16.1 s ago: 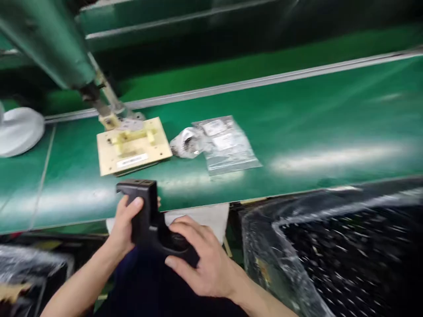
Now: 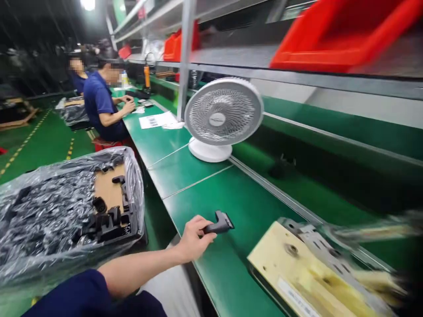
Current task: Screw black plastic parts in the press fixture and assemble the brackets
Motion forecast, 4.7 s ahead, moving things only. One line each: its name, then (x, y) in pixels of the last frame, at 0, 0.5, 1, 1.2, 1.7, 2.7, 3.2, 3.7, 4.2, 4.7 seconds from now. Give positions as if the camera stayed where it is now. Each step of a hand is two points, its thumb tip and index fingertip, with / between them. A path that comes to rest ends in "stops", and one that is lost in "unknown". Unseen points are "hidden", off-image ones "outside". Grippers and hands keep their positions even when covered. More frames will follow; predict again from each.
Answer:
black plastic clamp body: (220, 224) (213, 223) (177, 224) (170, 227) (179, 248) (205, 297) (204, 270) (219, 308) outside outside
left hand: (216, 230)/(214, 227) (215, 227)/(209, 224) (177, 229)/(179, 225) (174, 231)/(175, 226) (183, 260)/(186, 253) (206, 280)/(203, 311) (205, 265)/(214, 281) outside/(231, 300) outside outside

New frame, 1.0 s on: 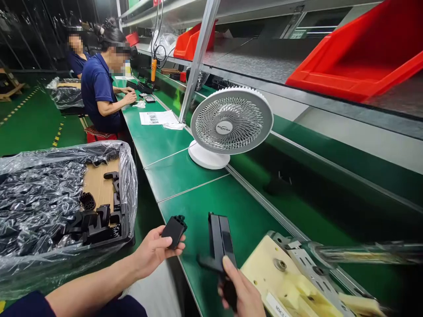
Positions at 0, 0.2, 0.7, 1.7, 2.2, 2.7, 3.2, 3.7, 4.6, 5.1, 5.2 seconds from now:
black plastic clamp body: (174, 232) (166, 234) (174, 258) (198, 312) (198, 283) outside outside outside outside outside outside
left hand: (174, 239)/(176, 233) (171, 240)/(171, 234) (178, 272)/(181, 263) (202, 296)/outside (202, 280)/(207, 294) outside/(223, 316) outside outside outside outside outside

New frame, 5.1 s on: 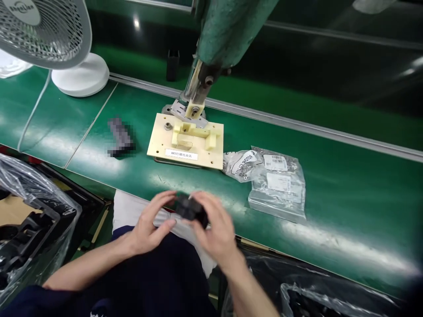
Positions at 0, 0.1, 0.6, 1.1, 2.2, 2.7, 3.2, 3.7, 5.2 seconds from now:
black plastic clamp body: (190, 209) (213, 170) (187, 134) (194, 136) stops
small printed plastic bag of screws: (241, 165) (241, 165) (241, 165) (246, 167) (248, 159) (239, 161) stops
small metal screw: hidden hidden hidden hidden hidden hidden hidden (261, 166) (198, 185)
left hand: (169, 218)/(174, 197) (164, 195)/(169, 178) (172, 135)/(175, 125) (186, 141)/(183, 122) (185, 143)/(182, 124) (185, 142)/(181, 124) (184, 141)/(181, 124) (183, 142)/(181, 124) (201, 183)/(196, 192)
right hand: (184, 212)/(190, 190) (197, 176)/(203, 158) (181, 138)/(185, 121) (261, 165)/(259, 167) (262, 171)/(254, 170) (248, 162)/(241, 163) (249, 165)/(246, 167) (262, 167)/(256, 166) (200, 184)/(197, 187)

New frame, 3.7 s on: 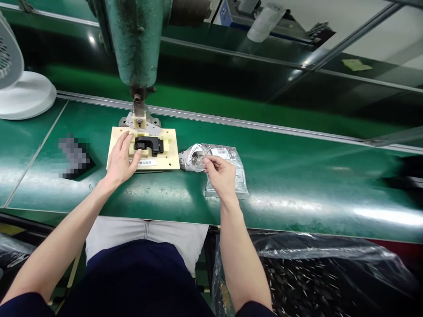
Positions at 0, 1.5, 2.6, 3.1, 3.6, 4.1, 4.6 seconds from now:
small metal screw: (204, 158) (152, 186) (147, 185) (145, 185) (136, 167) (146, 131) (142, 127)
left hand: (138, 149)/(134, 133) (155, 183)/(152, 193) (145, 187)/(147, 191) (143, 184)/(145, 191) (136, 166)/(136, 174) (136, 131)/(134, 127) (144, 129)/(145, 122)
right hand: (205, 159)/(202, 159) (154, 184)/(152, 188) (152, 186)/(145, 181) (147, 184)/(145, 188) (137, 167)/(138, 171) (147, 132)/(145, 137) (142, 126)/(141, 133)

